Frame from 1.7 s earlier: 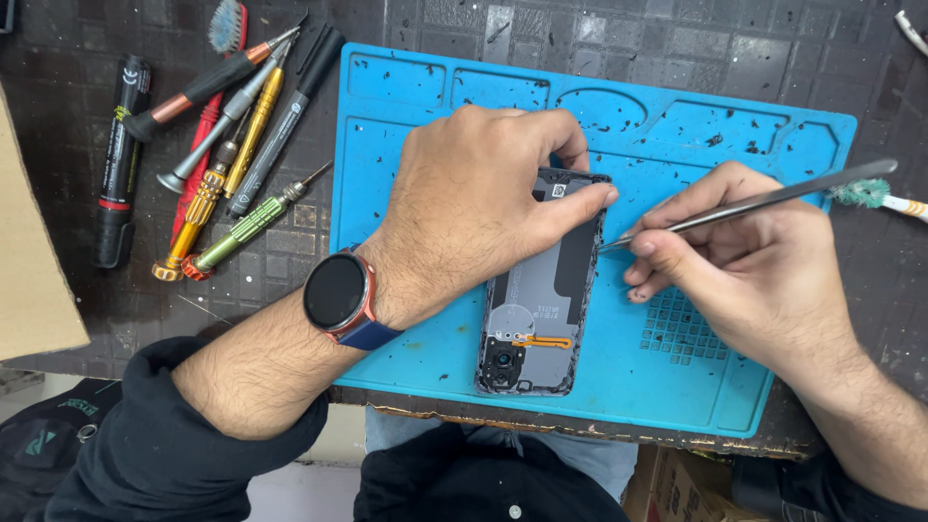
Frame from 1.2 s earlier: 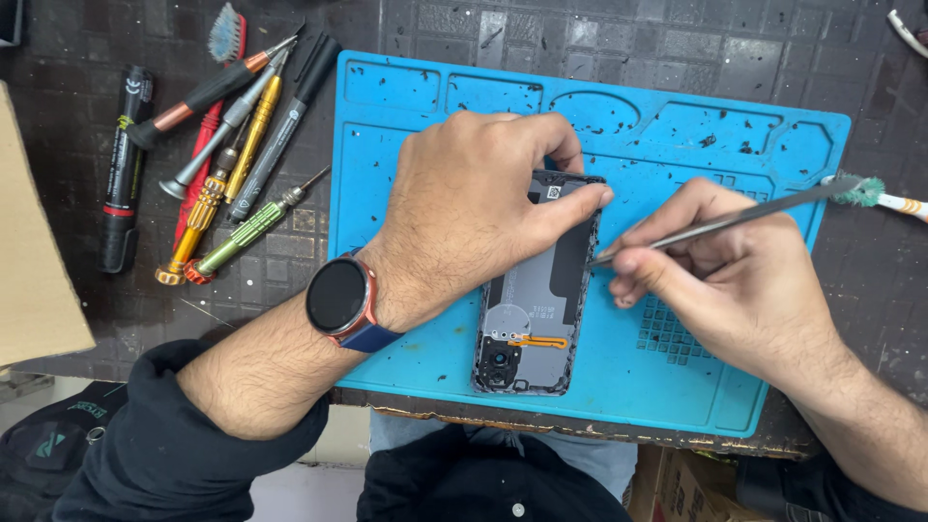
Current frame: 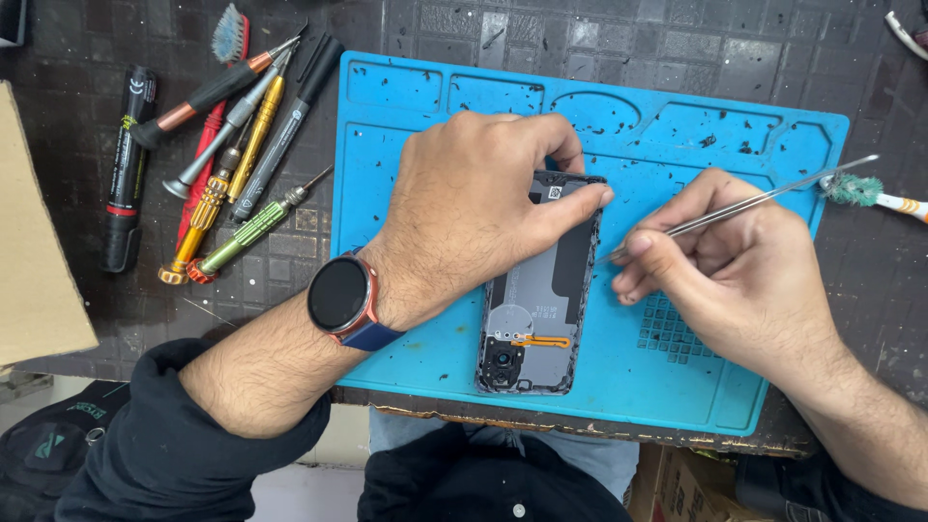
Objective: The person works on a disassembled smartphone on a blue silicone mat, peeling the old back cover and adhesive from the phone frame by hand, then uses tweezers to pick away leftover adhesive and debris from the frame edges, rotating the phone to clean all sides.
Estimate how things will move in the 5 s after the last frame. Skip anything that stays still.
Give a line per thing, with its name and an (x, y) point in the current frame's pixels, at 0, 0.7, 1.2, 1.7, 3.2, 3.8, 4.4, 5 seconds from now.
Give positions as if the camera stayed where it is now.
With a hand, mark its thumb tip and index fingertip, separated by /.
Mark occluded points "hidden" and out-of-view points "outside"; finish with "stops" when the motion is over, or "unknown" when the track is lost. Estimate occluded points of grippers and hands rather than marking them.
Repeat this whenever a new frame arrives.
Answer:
metal tweezers: (742, 206) (738, 214) (731, 208) (736, 222) (759, 152) (681, 207) (599, 190) (612, 201)
left hand: (602, 196)/(564, 170) (599, 199)/(561, 174) (596, 199)/(559, 170) (600, 198)/(562, 169) (595, 185)/(562, 163) (578, 168)/(552, 149) (579, 186)/(557, 171) (590, 183)/(561, 168)
right hand: (642, 236)/(652, 238) (640, 250)/(651, 247) (644, 242)/(653, 244) (637, 257)/(644, 258) (684, 181)/(671, 184) (681, 225)/(691, 208) (613, 210)/(613, 175) (633, 215)/(631, 196)

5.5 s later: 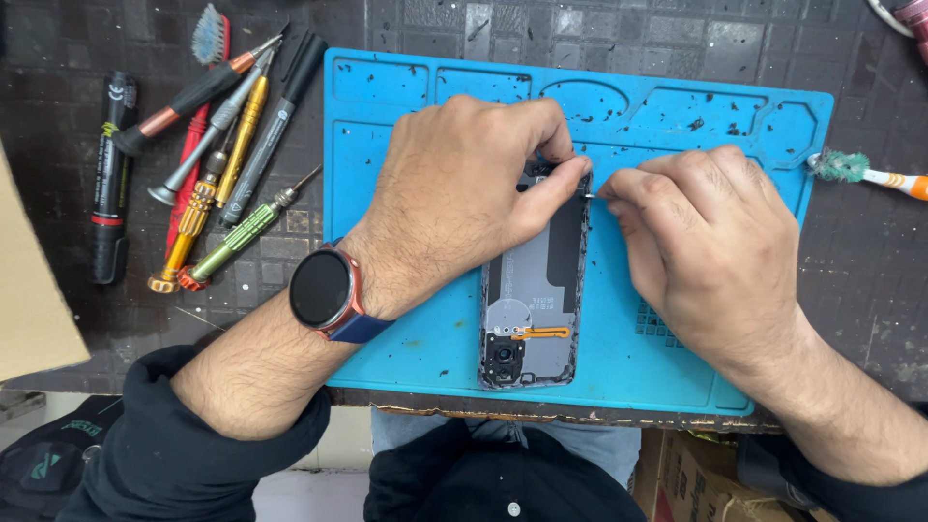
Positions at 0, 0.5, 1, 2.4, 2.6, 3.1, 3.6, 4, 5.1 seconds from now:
metal tweezers: (603, 197) (604, 191) (700, 210) (699, 206) (699, 216) (701, 210) (699, 210) (699, 223) (700, 222)
right hand: (617, 205)/(621, 186) (617, 197)/(614, 180) (629, 207)/(607, 187) (629, 203)/(604, 190) (631, 219)/(600, 204) (628, 208)/(604, 192) (625, 200)/(606, 183) (634, 217)/(606, 202) (629, 222)/(605, 204)

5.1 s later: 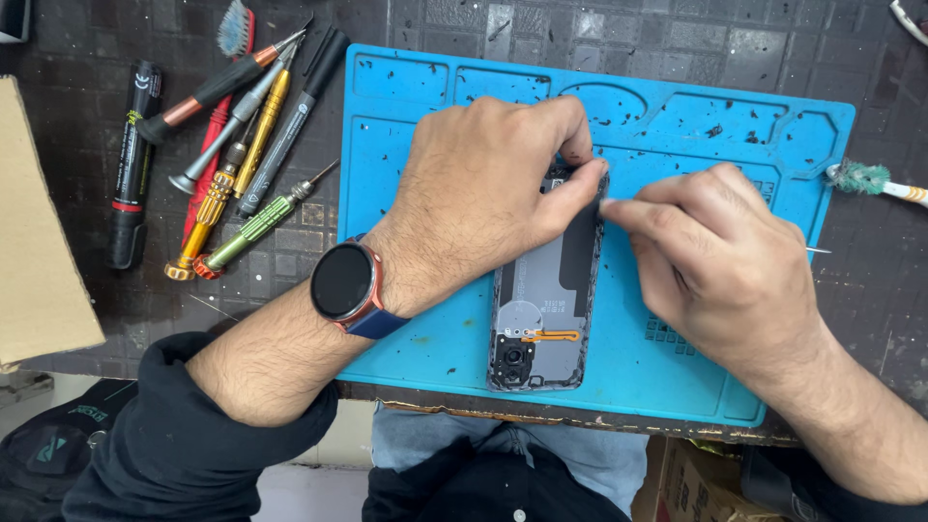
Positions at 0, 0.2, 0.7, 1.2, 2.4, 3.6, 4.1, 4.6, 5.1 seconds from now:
grey phone back cover: (548, 274) (547, 276) (549, 277) (548, 275) (584, 285) (590, 271) stops
metal tweezers: (713, 231) (719, 240) (713, 235) hidden (645, 238) (660, 212) (705, 240) (692, 225) (663, 200)
left hand: (599, 172)/(568, 161) (600, 177)/(569, 163) (600, 176)/(568, 164) (597, 174)/(566, 160) (622, 177)/(584, 178) (618, 158)/(581, 156) (614, 155)/(577, 153) stops
right hand: (641, 228)/(619, 209) (646, 252)/(614, 229) (640, 232)/(615, 214) (655, 218)/(643, 212) (608, 230)/(641, 224) (624, 202)/(643, 190) (690, 210)/(705, 219) (636, 237)/(652, 213) (628, 222)/(659, 215)

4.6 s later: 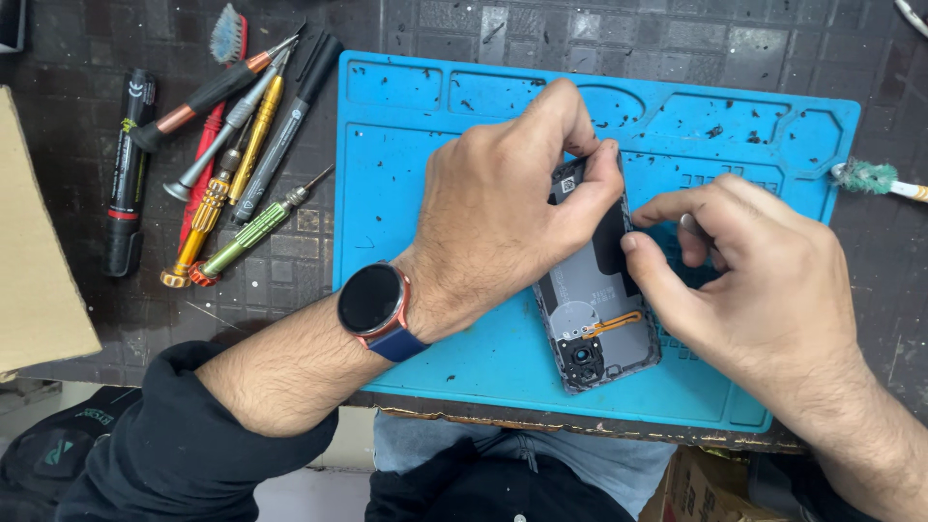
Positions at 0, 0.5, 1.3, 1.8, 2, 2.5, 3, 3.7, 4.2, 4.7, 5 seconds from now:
grey phone back cover: (592, 268) (589, 269) (587, 266) (592, 264) (592, 264) (583, 270) (593, 267) (596, 253) (601, 263) (610, 272) (610, 272)
metal tweezers: (693, 228) (664, 202) (671, 221) (692, 210) (680, 192) (641, 193) (697, 182) (794, 164) (748, 179) (731, 191) (744, 180)
left hand: (613, 153)/(575, 152) (613, 151)/(576, 149) (610, 146)/(572, 144) (613, 145)/(571, 143) (611, 147)/(571, 145) (615, 148)/(578, 146) (612, 144)/(575, 142) (609, 133)/(564, 136) (578, 86)/(598, 132) (583, 111)/(627, 136) (607, 146)/(622, 145)
right hand: (636, 240)/(653, 215) (629, 225)/(660, 218) (645, 229)/(677, 227) (663, 214)/(675, 211) (637, 213)/(653, 201) (626, 206)/(663, 215) (718, 181)/(728, 193) (731, 158)/(757, 166) (692, 167)/(712, 171) (681, 184)/(698, 185) (688, 181)/(710, 179)

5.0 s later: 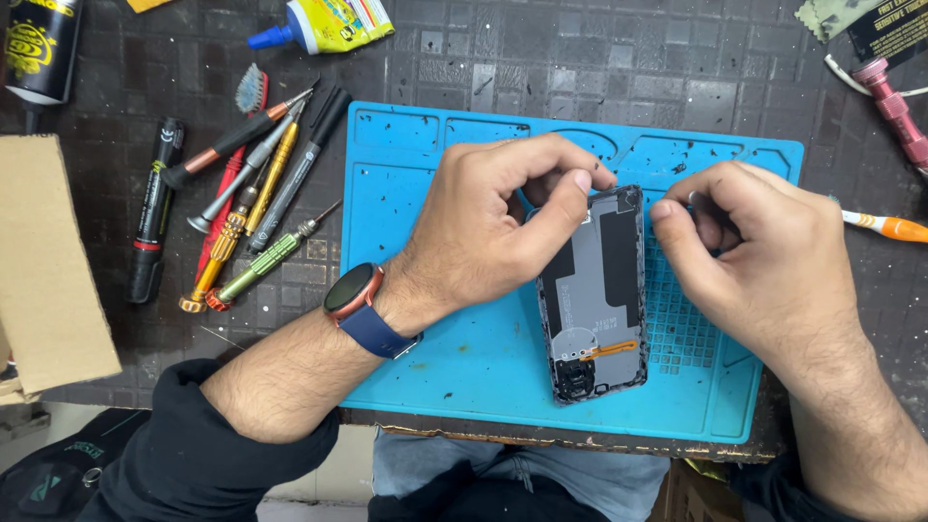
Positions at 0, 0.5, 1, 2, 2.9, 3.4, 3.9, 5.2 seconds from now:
grey phone back cover: (592, 294) (586, 295) (582, 282) (724, 180) (549, 213) (548, 220) stops
metal tweezers: (709, 210) (719, 217) (680, 247) hidden (771, 142) (726, 178) (704, 195) (716, 191)
left hand: (584, 183)/(598, 182) (605, 204)/(588, 183) (597, 189)/(576, 171) (606, 204)/(556, 186) (544, 247)/(518, 149) (557, 247)/(498, 83) (569, 249)/(490, 108) (574, 248)/(498, 106)
right hand: (660, 212)/(680, 210) (669, 223)/(687, 223) (632, 277)/(643, 258) (868, 211)/(871, 128) (708, 212)/(705, 195) (654, 234)/(666, 199) (647, 228)/(662, 208) (647, 217)/(655, 215)

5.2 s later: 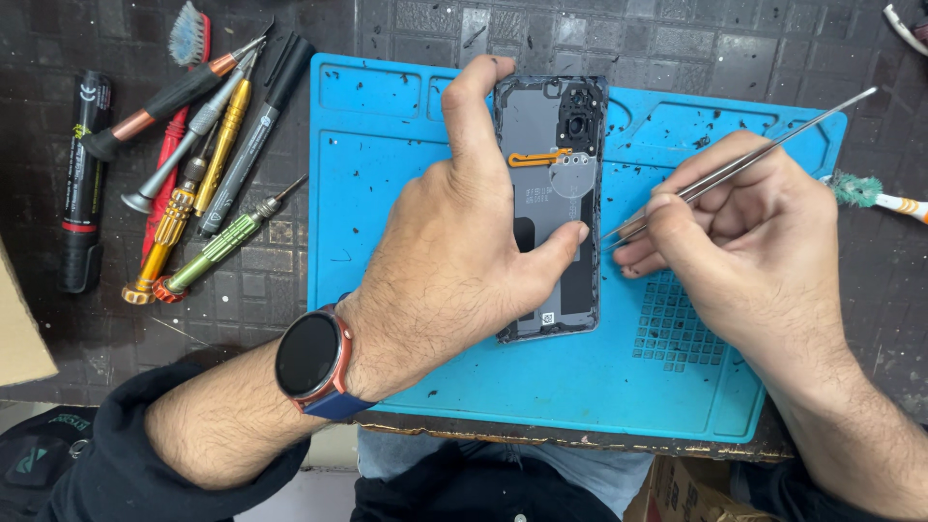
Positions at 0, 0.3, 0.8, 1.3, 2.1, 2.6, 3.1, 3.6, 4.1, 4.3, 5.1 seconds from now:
metal tweezers: (740, 167) (737, 165) (727, 167) (730, 165) (738, 142) (738, 144) (729, 149) (744, 145) (743, 160) (728, 171) (719, 190)
left hand: (576, 231)/(493, 60) (577, 230)/(491, 60) (575, 230)/(493, 62) (576, 229)/(493, 58) (572, 236)/(513, 50) (603, 256)/(610, 208) (598, 245)/(579, 247) (581, 180)/(565, 180) (371, 15)/outside (571, 230)/(576, 120) (572, 277)/(593, 189)
right hand: (658, 196)/(668, 193) (657, 199)/(670, 193) (654, 207)/(661, 203) (656, 207)/(664, 200) (692, 180)/(675, 177) (695, 170)/(679, 174) (684, 177)/(671, 177) (703, 162)/(683, 176) (685, 188)/(673, 191) (666, 217)/(663, 200) (645, 236)/(656, 227)

